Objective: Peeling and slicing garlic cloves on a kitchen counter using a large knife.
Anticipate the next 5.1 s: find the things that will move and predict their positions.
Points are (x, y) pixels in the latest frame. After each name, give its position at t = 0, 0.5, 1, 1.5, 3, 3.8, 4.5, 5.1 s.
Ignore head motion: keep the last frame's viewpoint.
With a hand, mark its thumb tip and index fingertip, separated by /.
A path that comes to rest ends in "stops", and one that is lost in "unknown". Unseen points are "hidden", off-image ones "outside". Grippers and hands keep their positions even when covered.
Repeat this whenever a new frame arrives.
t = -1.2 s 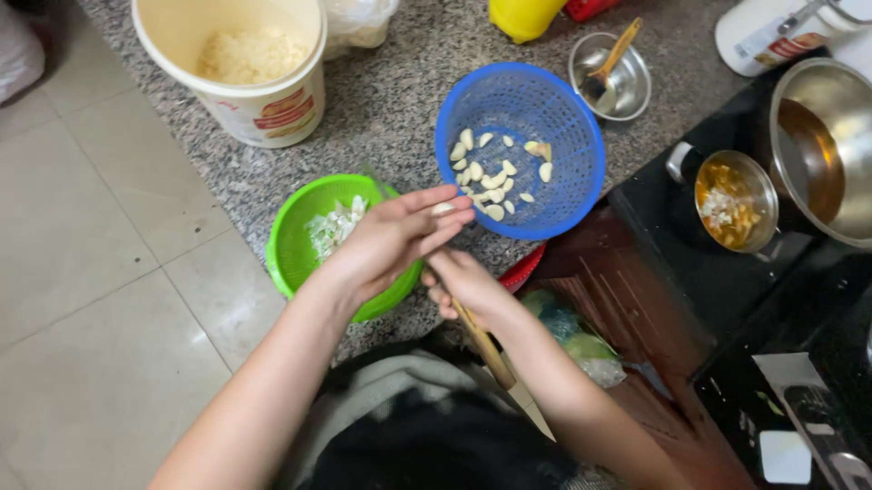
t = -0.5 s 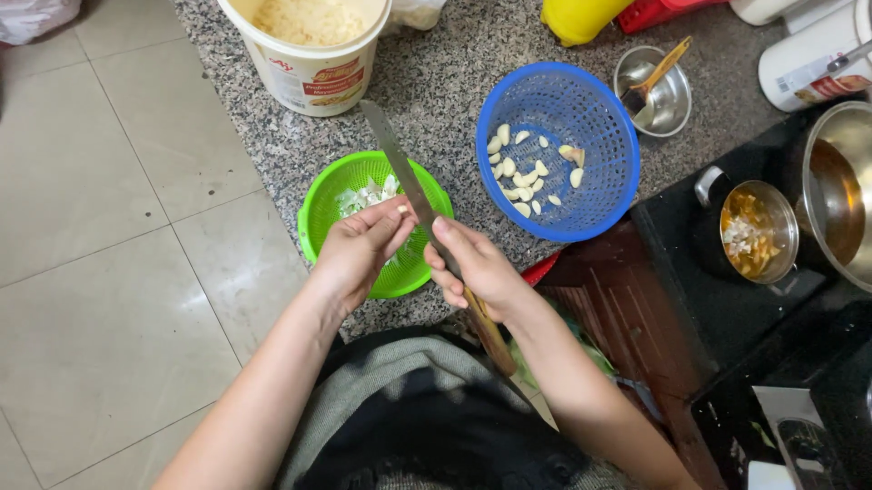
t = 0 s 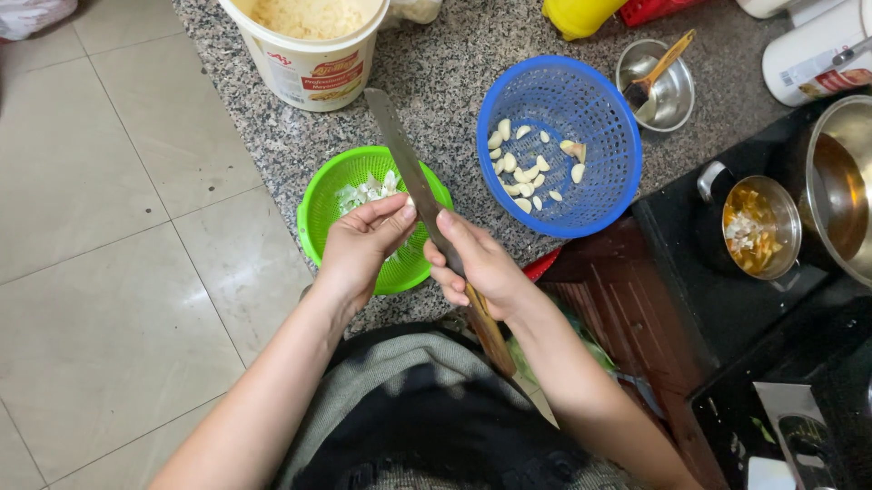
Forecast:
large knife with wooden handle: (440, 234) (440, 234) (446, 231) (437, 229) (433, 235) (437, 236) (432, 230) (458, 219)
garlic clove: (409, 204) (405, 205) (399, 204) (391, 202) (388, 203) (393, 208) (400, 209) (390, 217)
left hand: (411, 212)/(406, 200) (408, 215)/(402, 201) (391, 206)/(398, 193) (377, 204)/(386, 195) (391, 208)/(391, 199) (394, 214)/(393, 200) (397, 210)/(401, 209) (393, 226)/(390, 210)
right hand: (445, 210)/(428, 229) (448, 201)/(437, 233) (446, 197)/(434, 217) (434, 207)/(414, 204) (438, 216)/(417, 202) (445, 215)/(423, 235) (430, 215)/(420, 203) (456, 191)/(438, 190)

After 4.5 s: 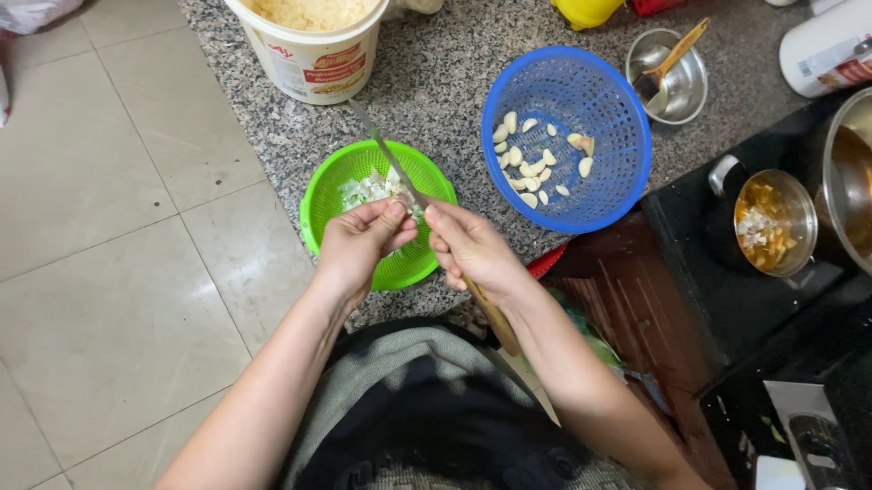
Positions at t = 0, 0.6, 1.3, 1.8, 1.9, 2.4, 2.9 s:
large knife with wooden handle: (433, 225) (459, 213) (437, 233) (545, 229) (574, 235) (593, 263) (517, 245)
garlic clove: (401, 203) (391, 211) (378, 200) hidden hidden hidden hidden
pile of garlic skins: (371, 189) (371, 189) (371, 189) (371, 189) (371, 189) (447, 198) (438, 201)
left hand: (398, 204)/(402, 203) (394, 220)/(391, 205) (367, 204)/(373, 191) (471, 154)/(469, 169) (517, 150)/(514, 163) (416, 194)/(407, 158) (395, 213)/(411, 203)
right hand: (431, 209)/(421, 197) (457, 184)/(439, 184) (432, 215)/(425, 202) (557, 193)/(528, 201) (597, 197)/(557, 206) (618, 230)/(581, 235) (502, 234)/(507, 228)

